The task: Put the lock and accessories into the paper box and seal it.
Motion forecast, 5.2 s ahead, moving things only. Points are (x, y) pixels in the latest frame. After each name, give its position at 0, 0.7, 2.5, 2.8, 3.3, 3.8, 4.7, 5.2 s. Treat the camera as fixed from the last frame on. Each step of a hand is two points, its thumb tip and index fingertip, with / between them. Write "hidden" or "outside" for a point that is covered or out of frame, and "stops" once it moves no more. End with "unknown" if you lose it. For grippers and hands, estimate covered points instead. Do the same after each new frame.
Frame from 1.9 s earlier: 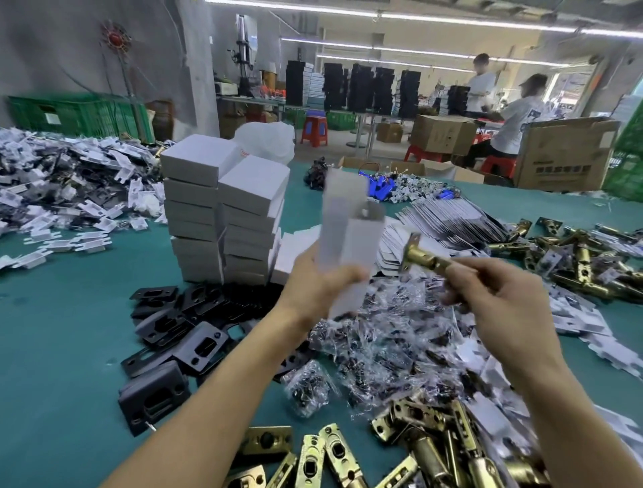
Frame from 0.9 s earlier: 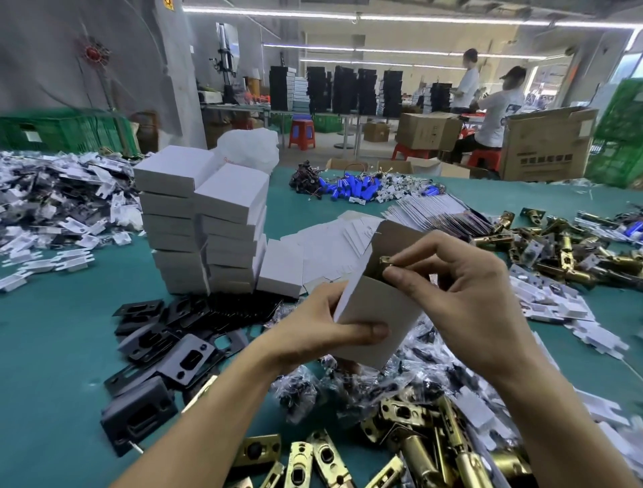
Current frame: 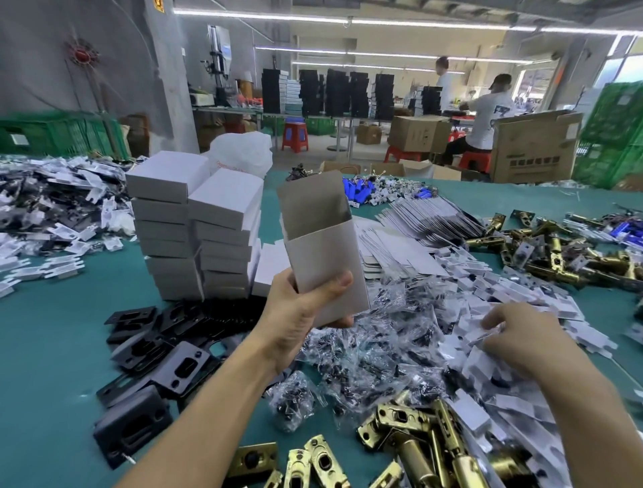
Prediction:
white paper box: (325, 260) (346, 272) hidden hidden hidden (333, 290) (351, 285) (348, 287)
white plastic insert: (482, 333) (476, 269) hidden hidden hidden hidden hidden hidden
black strike plate: hidden hidden hidden hidden hidden (336, 255) (359, 243) (348, 246)
left hand: (355, 279)/(348, 257) (366, 307)/(354, 288) unknown
right hand: (484, 343)/(480, 329) (479, 279)/(472, 256) (215, 321)/(213, 314) (171, 383)/(186, 341) (202, 348)/(197, 331) (338, 239)/(316, 221) (360, 235)/(345, 229) (357, 242)/(332, 248)

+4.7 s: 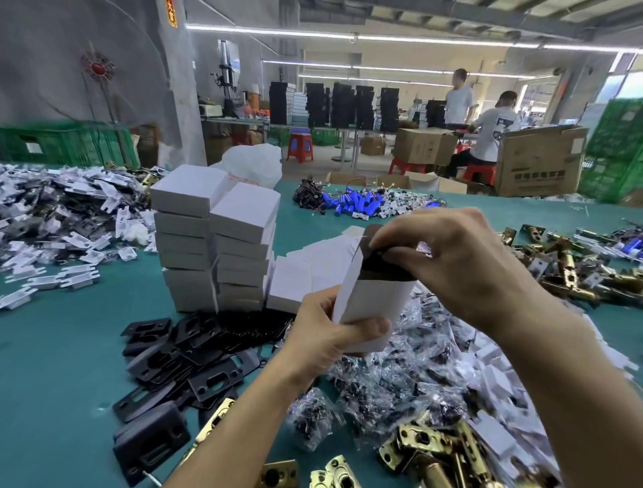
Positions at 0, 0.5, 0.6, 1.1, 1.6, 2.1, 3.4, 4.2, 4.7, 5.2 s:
white paper box: (372, 302) (368, 304) (370, 304) (371, 304) (342, 277) (352, 295) (373, 315) (384, 354) (387, 356) (381, 356)
black strike plate: (383, 262) (369, 263) hidden hidden hidden hidden hidden hidden hidden hidden
small bag of screws: hidden hidden hidden hidden (434, 367) (404, 260) hidden hidden hidden hidden
left hand: (391, 327)/(384, 298) (385, 323)/(380, 300) (386, 324)/(381, 300) (385, 324)/(378, 299) (366, 302)/(354, 285) (375, 317)/(359, 298) (393, 338)/(390, 309) (396, 335)/(380, 323) (392, 309)/(376, 285) (366, 297)/(374, 293)
right hand: (383, 254)/(370, 247) (378, 259)/(354, 264) (381, 262)/(357, 266) (392, 268)/(378, 270) (420, 366)/(417, 362) (423, 236)/(425, 233) (403, 315)/(396, 281) (397, 325)/(408, 296) (397, 317)/(395, 302) (398, 323)/(393, 303)

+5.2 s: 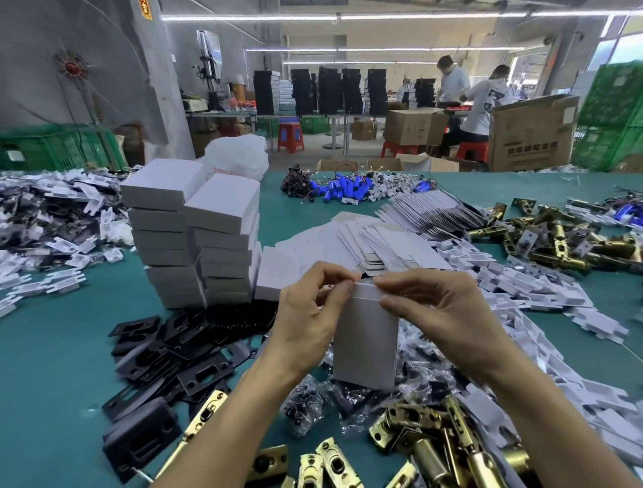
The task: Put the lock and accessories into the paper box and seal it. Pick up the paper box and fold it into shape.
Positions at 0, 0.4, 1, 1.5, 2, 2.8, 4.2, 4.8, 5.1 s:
white paper box: (366, 337) (365, 344) (374, 287) (387, 268) (280, 261) (275, 257) (269, 256) stops
white paper box: hidden hidden hidden hidden (421, 245) (421, 245) (397, 240) stops
left hand: (349, 280)/(356, 276) (369, 308)/(352, 298) (375, 305)/(365, 299) (358, 279)/(367, 306) (278, 268)/(279, 281) (289, 272)/(284, 279) (318, 272)/(314, 284) stops
right hand: (382, 303)/(375, 283) (384, 325)/(373, 305) (403, 271)/(397, 243) (398, 273)/(425, 227) (375, 301)/(370, 280) (375, 314)/(368, 305) (404, 252)/(419, 263) (402, 257)/(408, 256) (405, 257)/(411, 265)

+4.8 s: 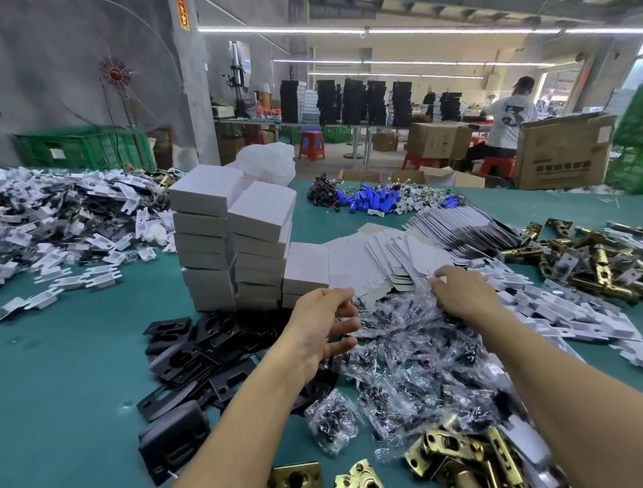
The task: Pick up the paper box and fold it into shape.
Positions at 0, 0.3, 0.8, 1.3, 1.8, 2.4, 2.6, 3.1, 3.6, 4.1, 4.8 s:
white paper box: (428, 258) (428, 257) (426, 257) (421, 257) (413, 256) (355, 274) (348, 286) (386, 278) (399, 302) (417, 321) (377, 281)
left hand: (354, 288)/(351, 299) (355, 288)/(350, 300) (356, 288)/(352, 299) (355, 287)/(350, 299) (355, 287)/(350, 299) (371, 265)/(366, 289) (385, 278)/(372, 288) (413, 339)/(352, 252) (412, 359)/(367, 255) (440, 382)/(418, 283) (426, 324)/(348, 229)
right hand: (434, 274)/(439, 273) (437, 274)/(442, 283) (426, 273)/(440, 284) (426, 278)/(429, 279) (412, 272)/(416, 274) (393, 263)/(390, 279) (367, 334)/(375, 335) (404, 294)/(415, 232) (418, 297)/(413, 275) (437, 308)/(441, 306) (384, 316)/(379, 277)

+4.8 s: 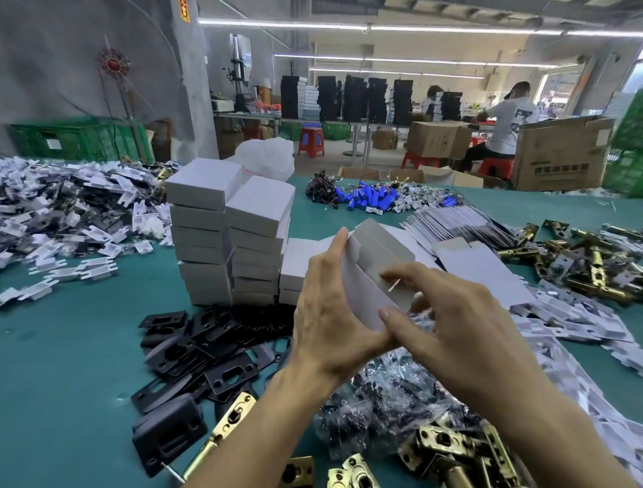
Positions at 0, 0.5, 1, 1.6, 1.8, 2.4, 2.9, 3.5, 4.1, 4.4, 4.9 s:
white paper box: (374, 277) (378, 277) (378, 290) (377, 289) (375, 300) (378, 305) (373, 298) (368, 301) (375, 295) (400, 261) (347, 277)
left hand: (422, 321)/(346, 225) (411, 304)/(361, 234) (409, 315)/(371, 276) (405, 320)/(364, 271) (404, 322)/(362, 276) (402, 332)/(370, 257) (408, 315)/(367, 260) (408, 310)/(367, 271) (405, 310)/(376, 270) (396, 269)/(353, 253) (381, 280)/(382, 269)
right hand: (380, 313)/(376, 274) (374, 308)/(383, 265) (383, 305)/(374, 317) (381, 301)/(387, 262) (382, 293)/(383, 290) (389, 300)/(396, 302) (402, 305)/(384, 280) (386, 312)/(376, 288) (379, 314)/(368, 291) (423, 277)/(449, 224) (373, 326)/(365, 295)

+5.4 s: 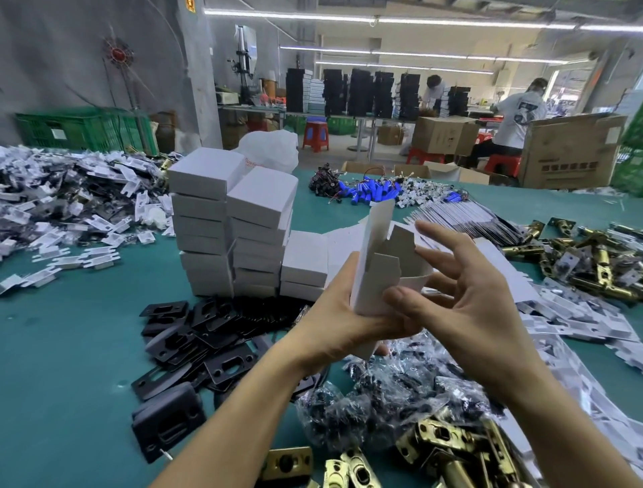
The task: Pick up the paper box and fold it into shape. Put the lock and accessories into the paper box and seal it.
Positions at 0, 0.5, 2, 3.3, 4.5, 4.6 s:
white paper box: (387, 274) (387, 274) (351, 256) (409, 320) (398, 303) (378, 291)
brass door latch: hidden hidden (511, 445) (443, 273) hidden hidden
left hand: (412, 322)/(396, 267) (405, 317)/(387, 271) (374, 285)/(359, 267) (410, 370)/(419, 332) (402, 356)/(399, 318) (395, 336)/(384, 298)
right hand: (393, 306)/(417, 220) (363, 302)/(420, 219) (478, 425)/(419, 347) (463, 249)/(479, 229) (444, 277)/(428, 270) (468, 262)/(450, 253)

